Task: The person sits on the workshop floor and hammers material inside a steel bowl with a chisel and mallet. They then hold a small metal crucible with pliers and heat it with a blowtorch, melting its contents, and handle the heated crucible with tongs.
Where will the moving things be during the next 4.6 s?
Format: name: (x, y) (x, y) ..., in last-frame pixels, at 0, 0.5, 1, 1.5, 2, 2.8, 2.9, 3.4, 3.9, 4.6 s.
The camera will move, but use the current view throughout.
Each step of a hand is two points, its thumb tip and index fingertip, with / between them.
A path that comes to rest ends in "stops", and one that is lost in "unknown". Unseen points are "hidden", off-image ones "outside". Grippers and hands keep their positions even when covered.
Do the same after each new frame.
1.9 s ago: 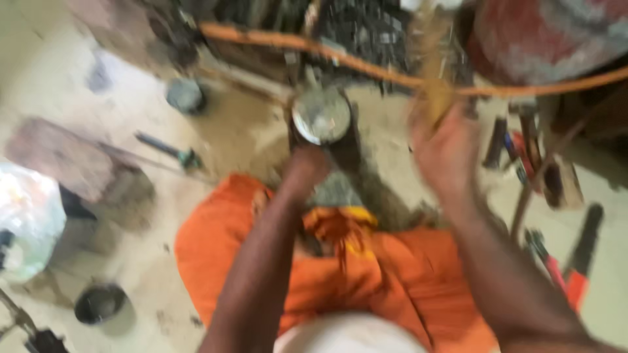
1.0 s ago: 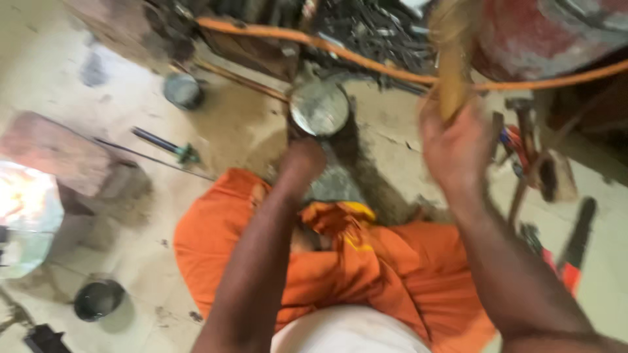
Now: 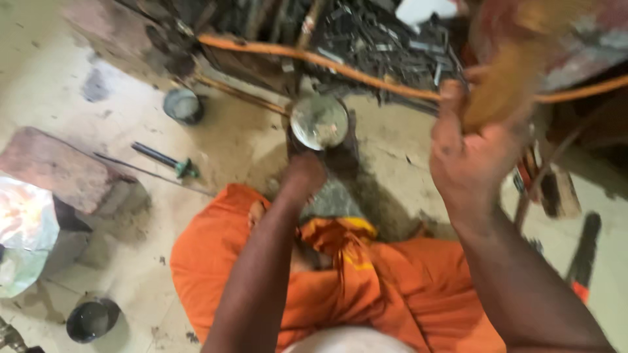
wooden-handled hammer: (510, 78) (536, 77) (429, 117) (360, 145) (363, 154) (378, 188) (374, 193) (372, 194) stops
blue-handled needle-nose pliers: (317, 155) (316, 156) (319, 156) (311, 156) (306, 154) (291, 147) (290, 143) (265, 121) (314, 163) (316, 156)
small flat silver disc: (327, 132) (326, 132) (327, 132) (321, 132) (317, 131) (312, 125) (317, 127) (314, 126) stops
left hand: (320, 168)/(320, 179) (315, 169)/(315, 175) (316, 173)/(315, 179) (312, 173)/(311, 179) (305, 175)/(304, 181) (282, 151)/(279, 153) (283, 143)/(278, 143) (266, 134)/(269, 136) (309, 167)/(317, 165) (321, 163)/(321, 163)
right hand: (446, 137)/(461, 124) (435, 133)/(446, 127) (402, 151)/(414, 128) (382, 171)/(388, 160) (384, 180)/(388, 162) (377, 229)/(378, 227) (373, 229)/(374, 229) (366, 220)/(367, 227) (365, 220)/(369, 225) (362, 220)/(364, 223)

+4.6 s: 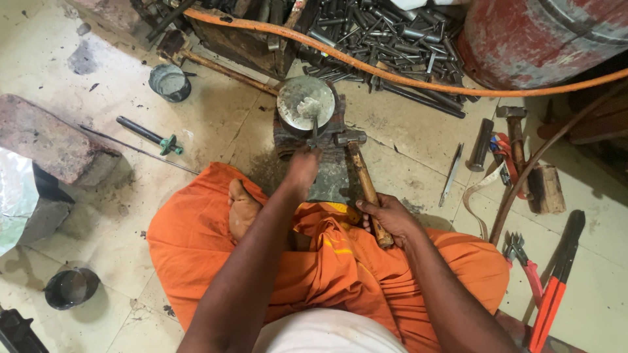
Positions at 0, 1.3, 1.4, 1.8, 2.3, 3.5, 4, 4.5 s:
wooden-handled hammer: (364, 176) outside outside (383, 88) (460, 33) (337, 135) (344, 146) (353, 127)
blue-handled needle-nose pliers: (314, 140) (201, 99) (203, 102) (292, 125) (308, 126) (313, 138) stops
small flat silver disc: (309, 108) (212, 47) (217, 55) (309, 106) (319, 107) (324, 115) stops
left hand: (319, 147)/(318, 148) (209, 105)/(199, 106) (212, 113)/(201, 114) (284, 134)/(287, 137) (305, 139)/(307, 139) (309, 147)/(310, 150) stops
right hand: (358, 203)/(360, 206) outside outside (359, 131)/(365, 122) (421, 107)/(433, 83) (351, 137)/(354, 125) (354, 149)/(353, 140) (355, 154)/(355, 149)

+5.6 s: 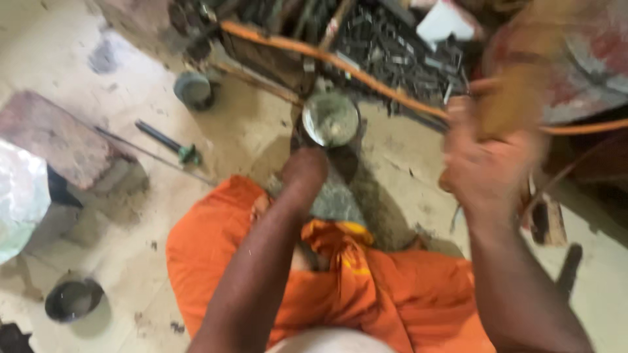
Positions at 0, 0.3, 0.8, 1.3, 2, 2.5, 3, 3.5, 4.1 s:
wooden-handled hammer: (520, 83) (384, 122) (431, 104) (518, 86) (403, 153) (364, 159) (369, 153) (383, 137) (556, 108)
right hand: (450, 131)/(461, 120) (387, 167)/(391, 151) (411, 145)/(418, 136) (459, 144)/(458, 132) (393, 153)/(403, 142) (375, 173)/(378, 173) (378, 187)/(384, 162) (380, 174)/(384, 167) (470, 135)/(475, 131)

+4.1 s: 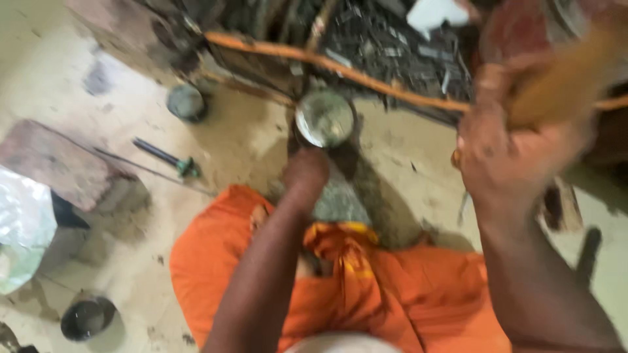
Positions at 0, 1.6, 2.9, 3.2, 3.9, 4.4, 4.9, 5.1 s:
wooden-handled hammer: (559, 83) (362, 162) (415, 89) (433, 124) (436, 96) (503, 88) (528, 82) (368, 157)
right hand: (468, 121)/(473, 116) (379, 173)/(386, 164) (409, 142)/(414, 134) (387, 137)/(395, 121) (425, 149)/(442, 138) (453, 123)/(466, 117) (469, 116)/(471, 109) (375, 167)/(378, 158)

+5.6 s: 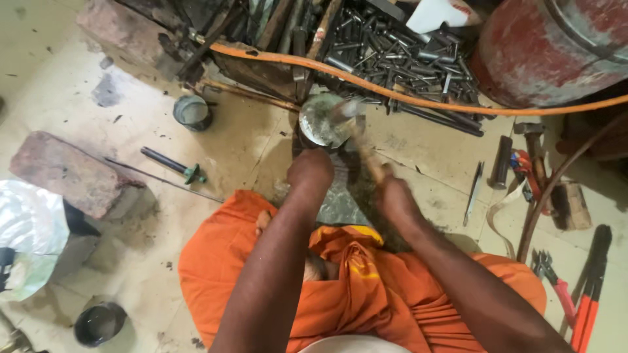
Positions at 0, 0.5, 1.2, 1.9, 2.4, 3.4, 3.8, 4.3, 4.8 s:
wooden-handled hammer: (367, 155) (388, 142) (538, 81) (376, 135) (377, 130) (409, 180) (406, 180) (413, 169) hidden
blue-handled needle-nose pliers: (324, 151) (324, 152) (325, 152) (323, 153) (322, 152) (336, 174) (379, 198) (240, 231) outside
small flat silver disc: (333, 133) (335, 134) (336, 132) (336, 133) (335, 133) (355, 143) (396, 160) (231, 172) outside
left hand: (320, 162)/(319, 162) (320, 162)/(317, 163) (320, 164)/(318, 164) (318, 162)/(309, 147) (317, 167)/(316, 165) (342, 182)/(333, 182) (393, 216)/(387, 219) (263, 244)/(251, 241) outside
right hand: (381, 171)/(382, 153) (387, 180)/(397, 159) (466, 120)/(470, 114) (379, 170)/(388, 153) (393, 168)/(402, 157) (405, 206)/(405, 205) (404, 201)/(403, 197) (408, 171)/(415, 164) (263, 190)/(267, 199)

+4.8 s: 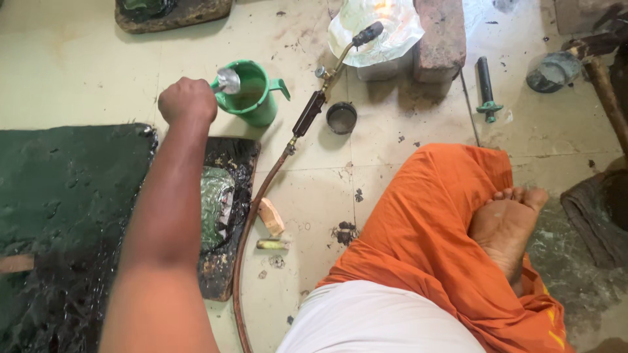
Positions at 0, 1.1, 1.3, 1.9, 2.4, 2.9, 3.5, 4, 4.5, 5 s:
blue-handled needle-nose pliers: (211, 89) (283, 176) (303, 192) (308, 204) (312, 214) stops
small flat silver disc: (228, 81) (300, 153) (313, 171) (318, 170) (286, 143) (269, 116) (251, 86) (244, 84) (246, 87) (248, 91)
left hand: (201, 93)/(202, 98) (277, 188)/(277, 180) (302, 207)/(297, 204) (322, 179)/(307, 163) (284, 136)/(288, 133) (259, 97)/(257, 82) (258, 96)/(256, 75) (258, 92)/(257, 80) (249, 70)/(253, 74) (255, 92)/(248, 84)
right hand: (534, 192)/(521, 200) (541, 194)/(524, 197) (544, 195)/(528, 200) (548, 197)/(532, 202) (548, 196)/(533, 203) (546, 197)/(533, 205) (545, 195)/(531, 202) stops

